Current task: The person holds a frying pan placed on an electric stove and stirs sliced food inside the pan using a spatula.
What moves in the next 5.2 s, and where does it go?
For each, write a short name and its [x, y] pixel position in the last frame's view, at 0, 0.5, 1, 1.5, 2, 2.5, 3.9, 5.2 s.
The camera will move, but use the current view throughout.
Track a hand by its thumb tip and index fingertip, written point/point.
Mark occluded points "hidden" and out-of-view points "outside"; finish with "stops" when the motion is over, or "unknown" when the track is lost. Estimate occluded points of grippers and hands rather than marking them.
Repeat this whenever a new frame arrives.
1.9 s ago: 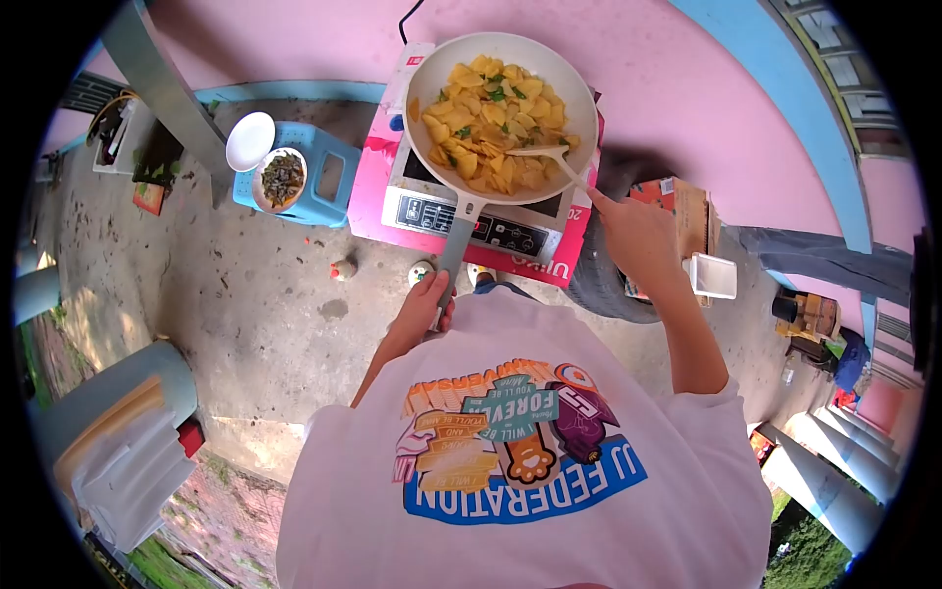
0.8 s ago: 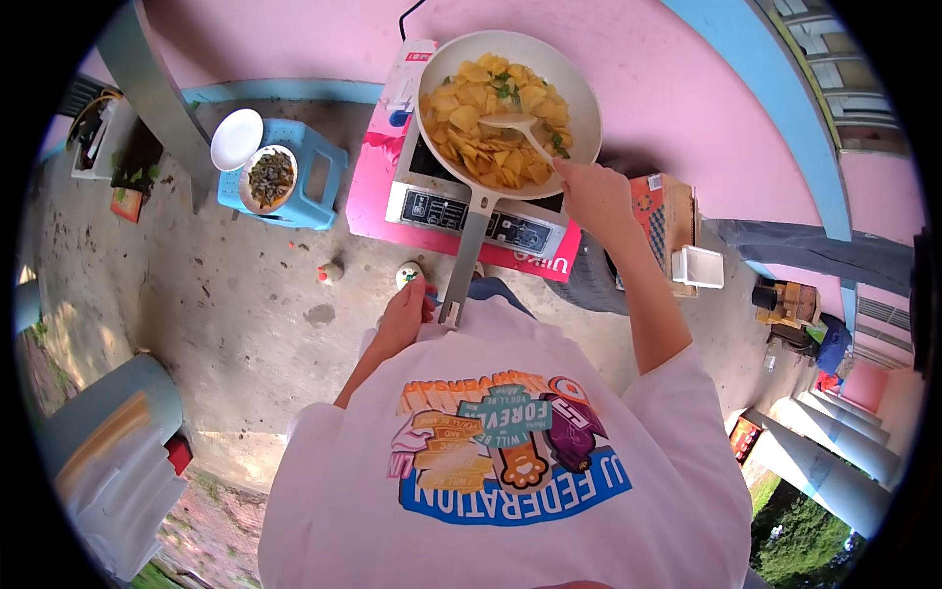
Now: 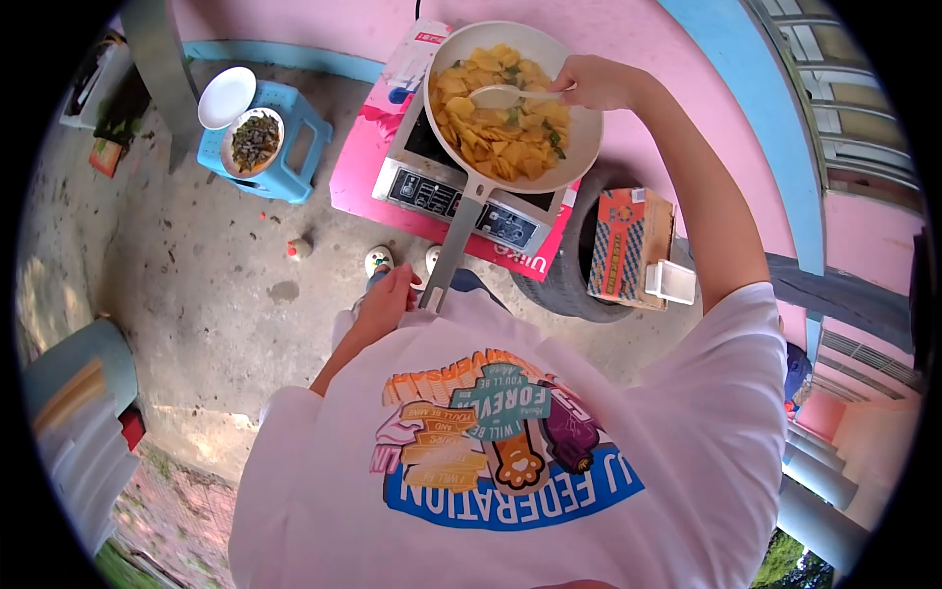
cream plastic spatula: [523, 96] [550, 96] [552, 144] [576, 147] [592, 159] [597, 155] [549, 178] [561, 103]
left hand: [405, 265]/[416, 285] [396, 274]/[401, 289] [398, 286]/[392, 291] [391, 297]/[387, 302] [413, 322]/[402, 330] [412, 337]/[405, 334] [443, 260]/[449, 276] [436, 272]/[444, 285]
right hand: [570, 97]/[554, 92] [615, 142]/[605, 125] [596, 230]/[596, 211] [600, 234]/[604, 208] [616, 239]/[615, 216] [619, 236]/[619, 211] [586, 268]/[594, 240] [597, 158]/[591, 142]

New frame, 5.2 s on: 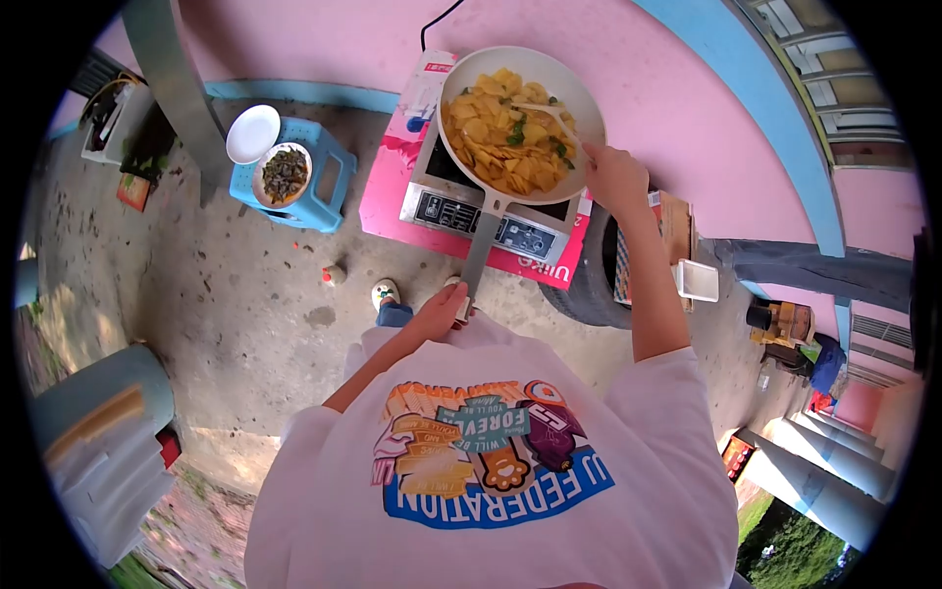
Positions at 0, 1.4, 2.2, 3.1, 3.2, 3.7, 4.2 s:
cream plastic spatula: [558, 119] [559, 133] [571, 159] [546, 200] [519, 192] [578, 147] [597, 125]
left hand: [461, 283]/[470, 296] [465, 283]/[473, 296] [466, 282]/[473, 297] [467, 263]/[479, 289] stops
right hand: [596, 166]/[590, 152] [603, 175]/[594, 161] [626, 203]/[613, 189] [594, 236]/[584, 222] [557, 237]/[550, 221] [626, 159]/[624, 166] [625, 127]/[632, 139]

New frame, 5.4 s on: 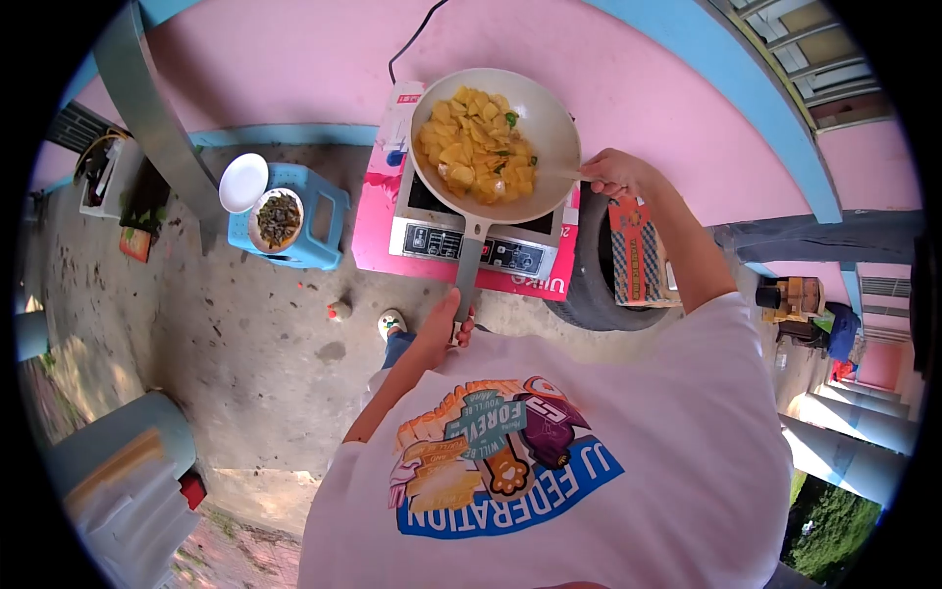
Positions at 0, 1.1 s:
cream plastic spatula: [556, 174] [488, 183]
right hand: [584, 172]/[585, 181] [502, 235]/[506, 218]

